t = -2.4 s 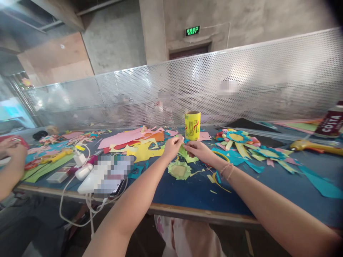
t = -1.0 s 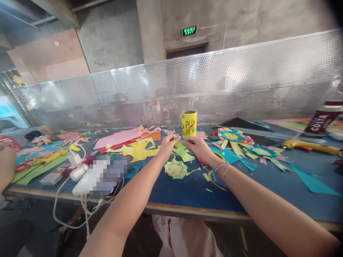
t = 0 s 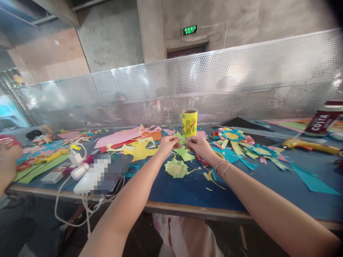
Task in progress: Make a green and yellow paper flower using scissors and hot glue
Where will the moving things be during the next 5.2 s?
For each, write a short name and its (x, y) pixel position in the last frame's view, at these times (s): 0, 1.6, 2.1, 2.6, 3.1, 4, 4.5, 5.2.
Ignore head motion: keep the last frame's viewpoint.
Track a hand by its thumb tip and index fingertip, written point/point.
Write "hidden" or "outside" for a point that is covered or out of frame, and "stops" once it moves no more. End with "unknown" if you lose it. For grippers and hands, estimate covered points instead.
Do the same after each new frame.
left hand: (183, 138)/(180, 140) (150, 144)/(142, 140) (189, 137)/(184, 141) (184, 138)/(174, 145) (183, 136)/(179, 143) (183, 139)/(181, 140) (183, 135)/(185, 139) (181, 141)/(182, 139)

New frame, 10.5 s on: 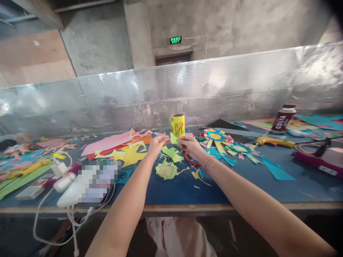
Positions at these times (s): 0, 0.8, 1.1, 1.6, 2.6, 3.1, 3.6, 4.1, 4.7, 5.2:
left hand: (167, 139)/(169, 137) (170, 139)/(170, 140) (170, 139)/(166, 141) (171, 141)/(167, 140) (172, 140)/(170, 138) (173, 142)/(172, 139) (176, 142)/(175, 138) stops
right hand: (176, 140)/(178, 141) (175, 142)/(177, 142) (173, 144)/(172, 141) (173, 145)/(171, 141) (174, 142)/(173, 144) (173, 142)/(176, 145) (175, 142)/(179, 144) stops

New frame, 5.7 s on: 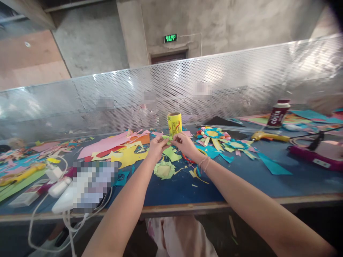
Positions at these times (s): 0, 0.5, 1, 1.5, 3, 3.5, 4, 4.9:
small light green paper piece: (168, 138) (169, 139) (169, 140) (170, 140) (157, 138) (157, 139) (156, 139) (165, 142)
left hand: (170, 139)/(167, 139) (174, 141)/(171, 139) (174, 143)/(173, 140) (175, 143)/(173, 143) (156, 134)/(154, 136) (159, 137)/(156, 138) (159, 139)/(157, 138) (167, 139)/(165, 141)

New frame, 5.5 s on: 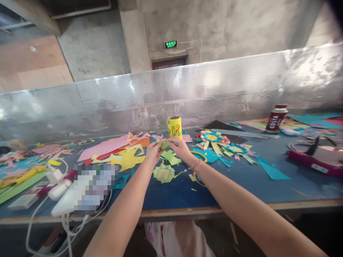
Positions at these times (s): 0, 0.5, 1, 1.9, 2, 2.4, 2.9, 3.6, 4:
left hand: (164, 140)/(163, 142) (167, 141)/(166, 144) (166, 142)/(163, 146) (166, 146)/(163, 143) (165, 145)/(162, 143) (168, 141)/(167, 142) (168, 141)/(167, 141) (170, 142)/(168, 143) (171, 142)/(170, 143)
right hand: (168, 143)/(165, 143) (167, 142)/(170, 148) (167, 145)/(166, 146) (172, 141)/(168, 142) (172, 141)/(168, 141) (168, 143)/(164, 143) (170, 141)/(169, 139) stops

